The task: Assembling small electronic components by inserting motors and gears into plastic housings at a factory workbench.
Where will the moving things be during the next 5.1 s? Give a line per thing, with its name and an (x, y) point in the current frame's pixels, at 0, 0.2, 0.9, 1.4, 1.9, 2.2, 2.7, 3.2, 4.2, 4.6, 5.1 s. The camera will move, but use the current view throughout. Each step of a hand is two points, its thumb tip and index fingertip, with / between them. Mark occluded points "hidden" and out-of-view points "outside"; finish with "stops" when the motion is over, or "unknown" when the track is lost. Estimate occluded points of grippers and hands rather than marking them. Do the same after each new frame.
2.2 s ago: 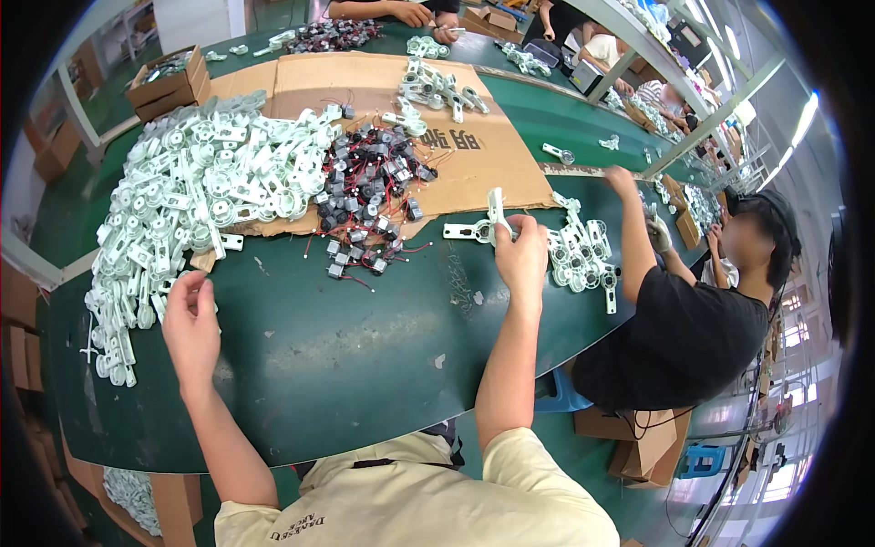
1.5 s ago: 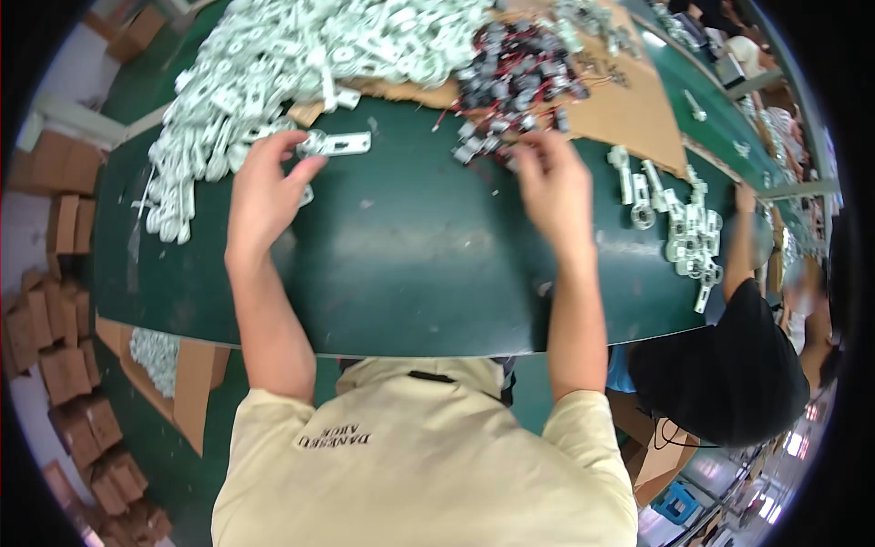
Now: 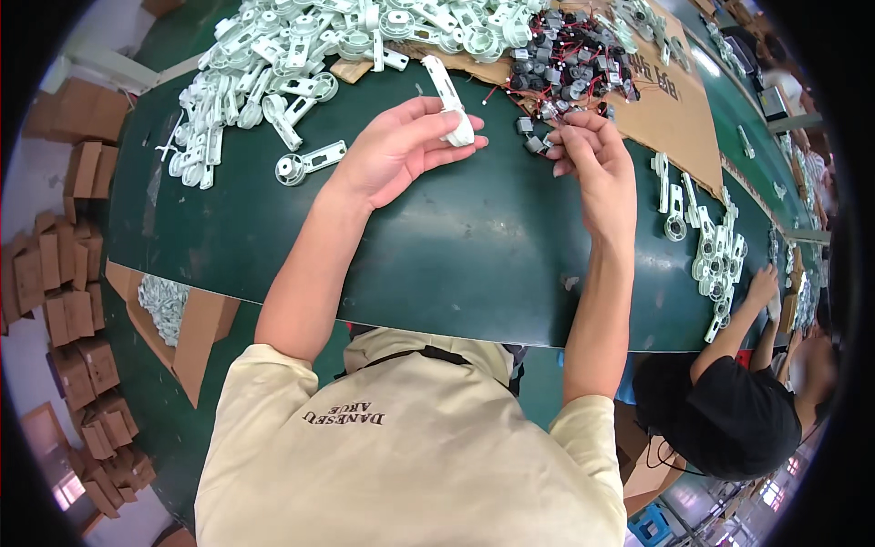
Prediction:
pale green plastic housing: (448, 103) (479, 118) (500, 117) (500, 120) (476, 104) (495, 113) (492, 111) (510, 125) (487, 120) (500, 113) (509, 116)
small motor with red and black wires: (555, 145) (538, 146) (544, 170) (545, 170) (529, 157) (513, 177) (541, 163) (521, 152) (492, 146) (500, 142) (504, 146)
left hand: (452, 110)/(471, 111) (478, 133)/(495, 122) (490, 137)/(503, 119) (500, 145)/(505, 127) (480, 125)/(478, 104) (496, 136)/(488, 111) (492, 135)/(488, 118) (502, 154)/(504, 134) (501, 150)/(508, 121) (502, 149)/(505, 129) (504, 161)/(503, 130)
right hand: (571, 128)/(567, 120) (547, 136)/(538, 128) (517, 146)/(524, 148) (515, 146)/(524, 148) (521, 162)/(525, 145) (515, 166)/(516, 148) (517, 165)/(530, 148) (520, 163)/(527, 144) (515, 157)/(520, 134) (520, 148)/(517, 136) (517, 143)/(515, 135)

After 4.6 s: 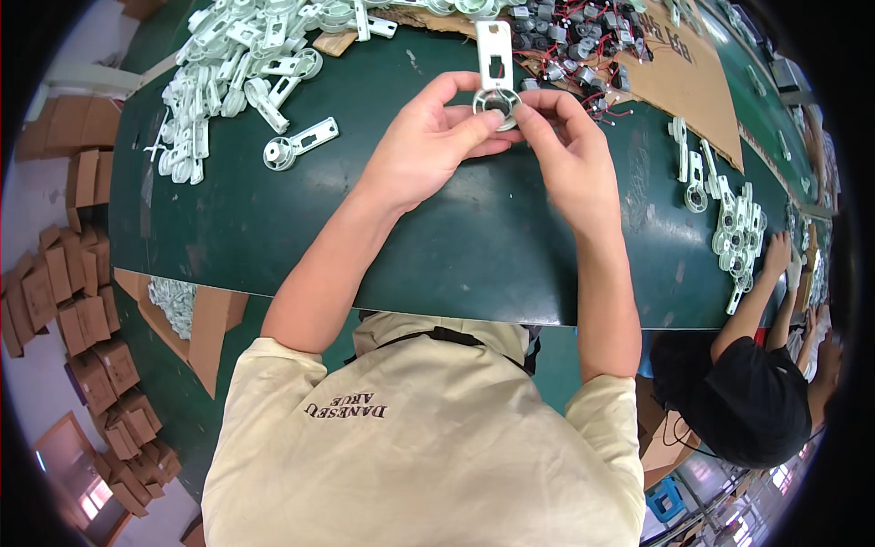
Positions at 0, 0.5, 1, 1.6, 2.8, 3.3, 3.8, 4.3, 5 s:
pale green plastic housing: (496, 75) (505, 78) (495, 72) (511, 73) (682, 134) stops
pale green plastic housing: (299, 144) (299, 144) (299, 144) (299, 144) (462, 77) (481, 90) (486, 90) (489, 98) (494, 106)
left hand: (500, 114)/(502, 92) (503, 127)/(500, 93) (498, 113)/(495, 85) (501, 120)/(497, 89) (461, 100)/(460, 90) (465, 86)/(497, 90) (470, 90)/(489, 88) (473, 87)/(490, 94) (482, 93)/(495, 101)
right hand: (521, 112)/(517, 99) (517, 107)/(514, 98) (521, 104)/(512, 89) (514, 115)/(514, 86) (565, 119)/(575, 113) (583, 92)/(572, 94) (517, 119)/(517, 108) (515, 126)/(519, 115) (516, 125)/(521, 116)

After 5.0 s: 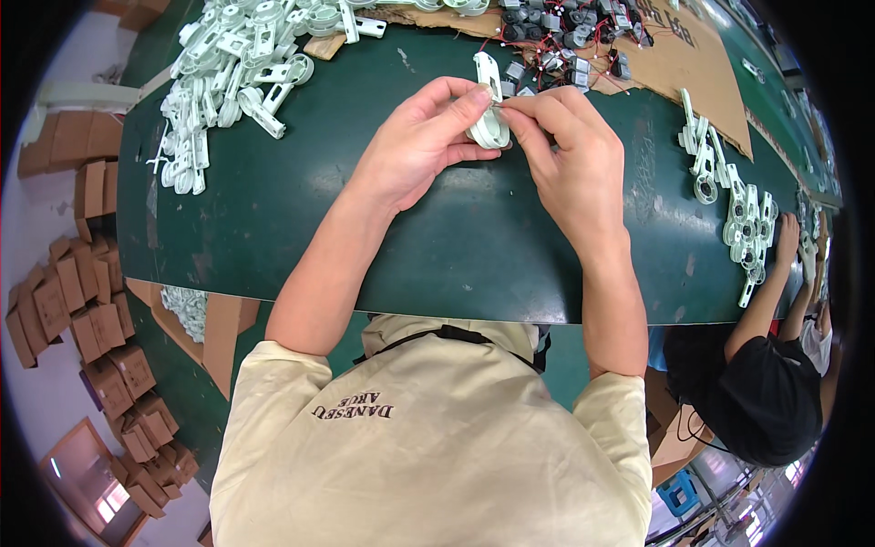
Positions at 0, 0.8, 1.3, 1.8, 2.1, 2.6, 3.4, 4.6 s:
pale green plastic housing: (489, 101) (484, 96) (474, 90) (498, 84) (461, 84) (467, 88) (489, 65) (485, 78)
small motor with red and black wires: hidden (546, 137) (552, 135) (529, 132) (516, 131) (502, 118) (507, 101) (497, 115)
left hand: (475, 89)/(491, 96) (481, 91)/(492, 95) (493, 106)/(485, 91) (504, 119)/(497, 83) (456, 107)/(447, 84) (472, 124)/(471, 100) (490, 104)/(493, 81) (499, 116)/(504, 89)
right hand: (512, 120)/(517, 111) (510, 124)/(518, 115) (514, 124)/(525, 116) (517, 121)/(524, 112) (504, 141)/(511, 119) (494, 128)/(499, 106) (507, 115)/(515, 96) (508, 134)/(519, 97)

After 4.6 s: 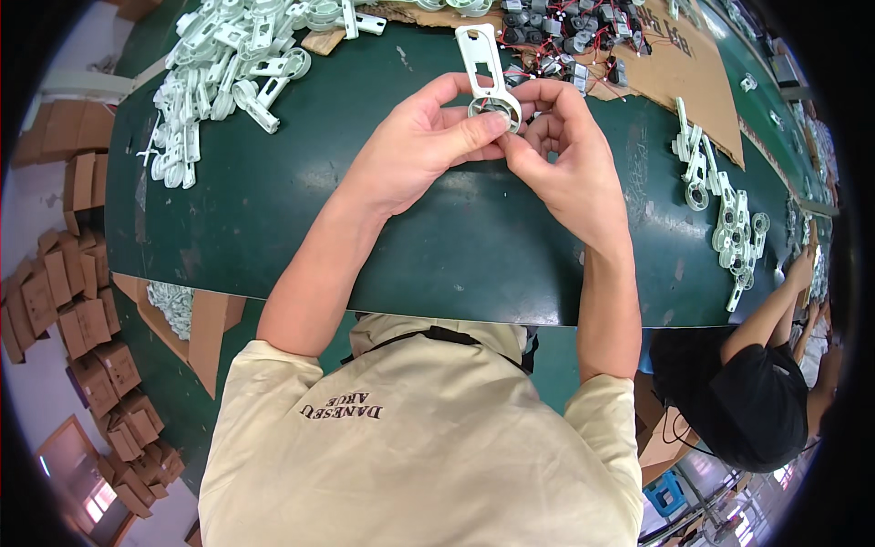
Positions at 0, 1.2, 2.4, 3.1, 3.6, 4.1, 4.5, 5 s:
pale green plastic housing: (487, 79) (482, 77) (508, 73) (512, 76) (504, 76) (520, 79) (510, 74) (510, 77)
right hand: (505, 136)/(518, 100) (507, 127)/(511, 107) (511, 105)/(512, 82) (521, 102)/(510, 88) (514, 107)/(509, 84) (515, 109)/(512, 86) (518, 109)/(507, 84) (505, 111)/(506, 89)

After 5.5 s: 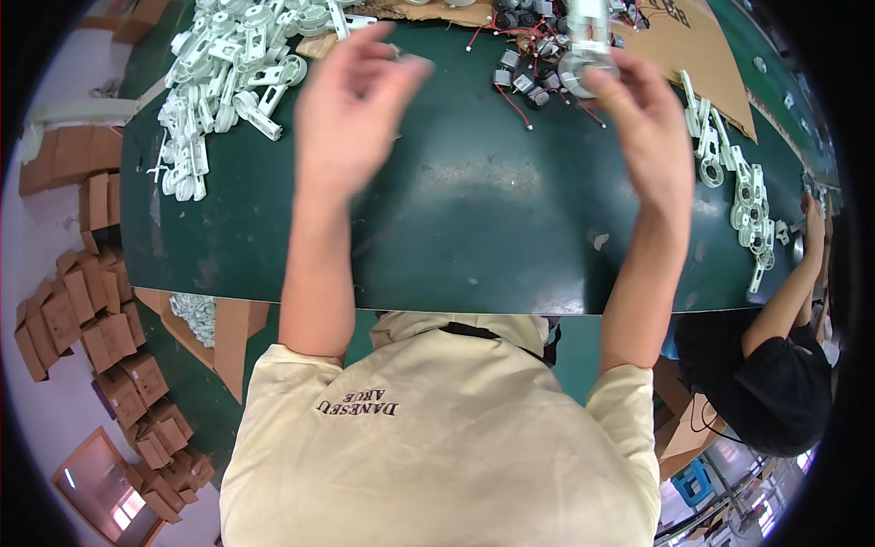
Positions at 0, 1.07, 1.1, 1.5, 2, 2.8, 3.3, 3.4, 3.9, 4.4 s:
pale green plastic housing: (587, 46) (687, 80) stops
pale green plastic housing: hidden (377, 103) (392, 102) (505, 164) (505, 164) (451, 78) (453, 75) (451, 73) (452, 71) (456, 52)
small motor with red and black wires: hidden hidden hidden hidden hidden (503, 126) (500, 115) (497, 116) (553, 139) (565, 113)
left hand: (408, 68)/(379, 41) (353, 51)/(365, 37) (374, 55)/(386, 42) (441, 158)/(442, 112) (468, 181)/(486, 125) (471, 103)/(477, 85) (477, 106)/(479, 83) (475, 103)/(476, 83) (465, 98)/(475, 87) (438, 57)/(490, 57)
right hand: (592, 74)/(597, 60) (620, 69)/(606, 63) (629, 62)/(611, 57) (611, 69)/(595, 75) (570, 69)/(566, 65) (507, 105)/(505, 100) (512, 105)/(508, 100) (511, 105)/(507, 100) (508, 115)/(509, 103) (527, 93)/(528, 89)

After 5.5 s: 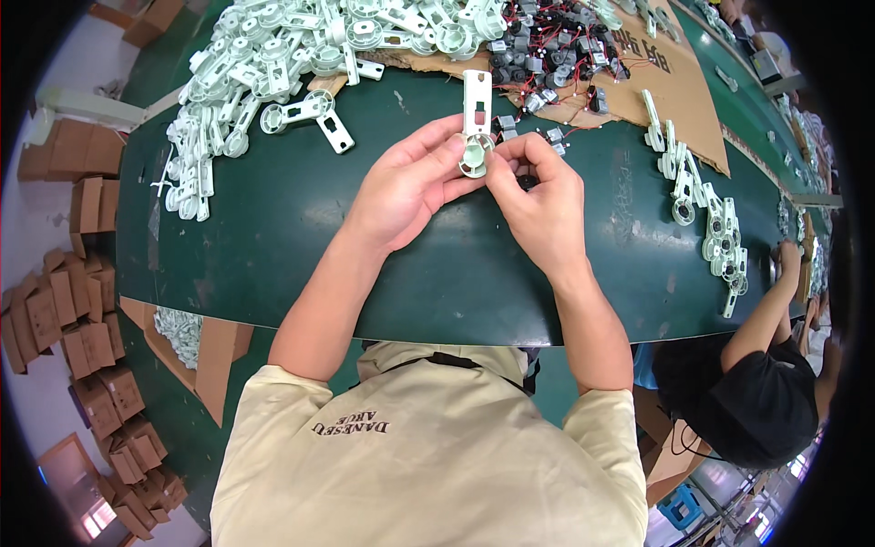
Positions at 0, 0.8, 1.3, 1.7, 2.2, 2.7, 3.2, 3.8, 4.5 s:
pale green plastic housing: (476, 126) (467, 132) (452, 125) (436, 120) (465, 128) (472, 136) (457, 123) (465, 133) (487, 117)
small motor with red and black wires: (526, 179) (518, 179) (512, 172) (486, 161) (486, 160) (489, 159) (467, 153) (465, 162) (488, 149)
left hand: (456, 138)/(480, 119) (460, 158)/(460, 132) (453, 145)/(452, 128) (435, 136)/(430, 119) (463, 159)/(464, 142) (468, 163)/(469, 148) (468, 157)/(470, 140) (467, 157)/(472, 141) (481, 155)/(483, 130)
right hand: (493, 159)/(498, 161) (490, 157)/(489, 151) (485, 159)/(486, 146) (482, 176)/(487, 153) (480, 175)/(484, 150) (485, 172)/(497, 153) (483, 172)/(489, 149) (486, 169)/(492, 155) (502, 147)/(499, 130)

